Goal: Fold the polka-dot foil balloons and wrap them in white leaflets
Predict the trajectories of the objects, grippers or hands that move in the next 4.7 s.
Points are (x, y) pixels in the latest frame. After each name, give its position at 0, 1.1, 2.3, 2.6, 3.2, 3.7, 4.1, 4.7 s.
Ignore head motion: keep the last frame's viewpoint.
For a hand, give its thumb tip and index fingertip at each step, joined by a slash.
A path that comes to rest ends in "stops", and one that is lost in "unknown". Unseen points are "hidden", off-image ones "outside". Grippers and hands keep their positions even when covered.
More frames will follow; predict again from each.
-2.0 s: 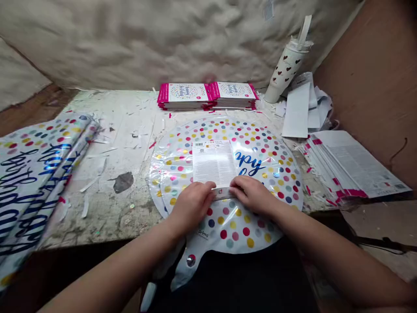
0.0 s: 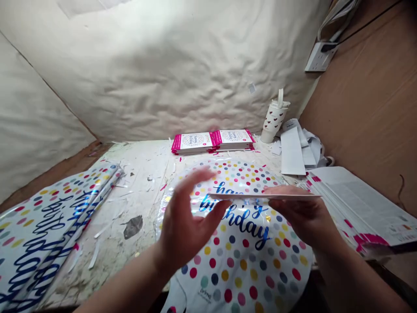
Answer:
white and pink leaflet packet: (257, 197) (193, 139) stops
polka-dot foil birthday balloon: (236, 224) (236, 224) (234, 210) (232, 211) (233, 223) (230, 189) (227, 187) (226, 188)
left hand: (232, 217)/(224, 184) (214, 164)/(217, 159) (184, 262)/(192, 248) (188, 263)/(203, 239) (186, 251)/(204, 234) (186, 193)/(182, 199) (206, 224)/(207, 203) (206, 226)/(210, 207)
right hand: (269, 204)/(263, 199) (272, 282)/(252, 269) (243, 239)/(244, 249) (251, 283)/(234, 266) (304, 247)/(288, 238) (275, 185)/(279, 193) (271, 175)/(280, 184) (213, 223)/(216, 199)

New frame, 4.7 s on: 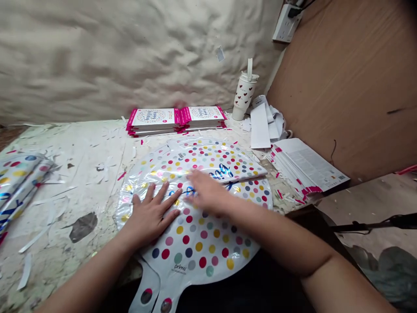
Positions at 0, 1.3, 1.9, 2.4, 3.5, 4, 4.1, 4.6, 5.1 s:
polka-dot foil birthday balloon: (199, 170) (176, 179) (167, 170) (202, 134) (188, 195) (186, 202) stops
left hand: (178, 209)/(181, 190) (210, 226)/(213, 211) (132, 196)/(137, 194) (156, 212)/(146, 190) (183, 225)/(187, 219) (158, 152)/(157, 157) (184, 144)/(183, 157) (188, 150)/(190, 158) (176, 149)/(169, 143)
right hand: (184, 205)/(187, 181) (149, 216)/(148, 192) (161, 197)/(163, 193) (217, 142)/(213, 136) (215, 210)/(201, 197) (212, 208)/(202, 203) stops

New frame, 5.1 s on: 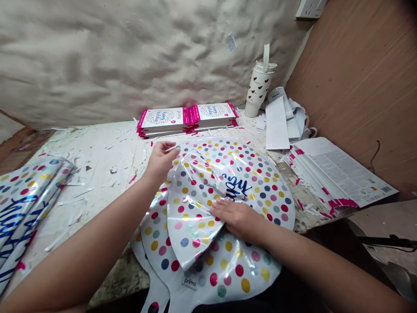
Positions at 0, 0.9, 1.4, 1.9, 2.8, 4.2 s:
polka-dot foil birthday balloon: (194, 207) (232, 158) (222, 176) (203, 178) (190, 202) (202, 225)
left hand: (182, 152)/(176, 146) (216, 225)/(218, 226) (235, 202)/(233, 174) (226, 216)/(222, 211) (185, 260)/(186, 266) (187, 201)/(179, 181)
right hand: (221, 220)/(210, 211) (250, 176)/(245, 177) (270, 165)/(271, 161) (215, 206)/(199, 193) (212, 235)/(198, 222) (220, 180)/(225, 180)

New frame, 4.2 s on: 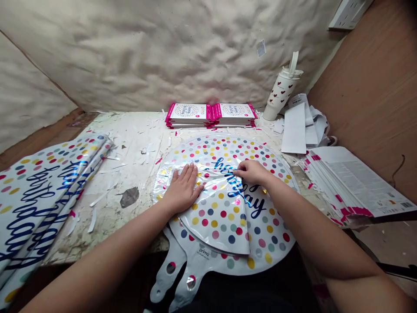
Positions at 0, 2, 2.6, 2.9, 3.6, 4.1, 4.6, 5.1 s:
polka-dot foil birthday balloon: (215, 209) (206, 200) (209, 199) (208, 200) (206, 188) (209, 193) (225, 220) (223, 186)
left hand: (203, 186)/(197, 168) (187, 164)/(186, 150) (227, 184)/(232, 170) (229, 186)/(236, 174) (202, 205)/(208, 186) (211, 217)/(212, 193) (213, 228)/(230, 215) (212, 187)/(207, 194)
right hand: (235, 172)/(239, 173) (241, 219)/(229, 215) (242, 210)/(249, 182) (236, 210)/(221, 210) (228, 174)/(235, 185) (231, 204)/(224, 198) (242, 223)/(226, 217) (240, 180)/(239, 179)

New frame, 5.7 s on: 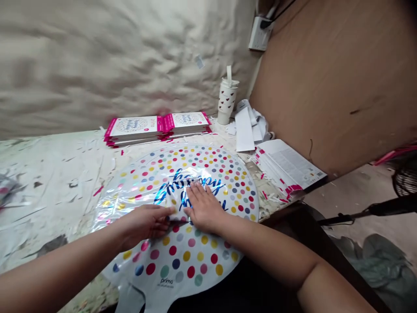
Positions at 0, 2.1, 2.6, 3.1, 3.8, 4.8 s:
polka-dot foil birthday balloon: (184, 198) (218, 187) (220, 199) (215, 212) (191, 186) hidden
white and pink leaflet packet: (293, 162) hidden (180, 262) (182, 266) (189, 198) (206, 231)
right hand: (183, 211)/(185, 189) (221, 183)/(220, 179) (223, 203)/(221, 201) (208, 194)/(213, 196) (203, 199)/(198, 187) (185, 216)/(181, 218)

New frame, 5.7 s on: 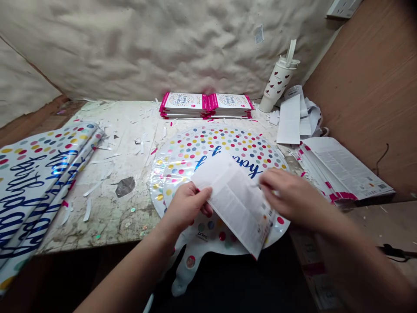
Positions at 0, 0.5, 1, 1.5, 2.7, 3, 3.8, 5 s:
white and pink leaflet packet: (235, 202) (221, 186) (215, 188) (216, 185) (219, 175) (222, 173) (227, 123) (191, 100)
left hand: (212, 189)/(209, 198) (203, 195)/(179, 157) (204, 223)/(214, 214) (210, 225)/(214, 219) (205, 192)/(208, 194) (212, 194)/(213, 197) (192, 130)/(204, 121) (226, 221)/(214, 220)
right hand: (267, 195)/(265, 199) (244, 190)/(233, 178) (236, 218)/(226, 211) (234, 224)/(230, 220) (225, 213)/(218, 201) (216, 193)/(213, 196) (270, 148)/(270, 136) (261, 241)/(247, 221)

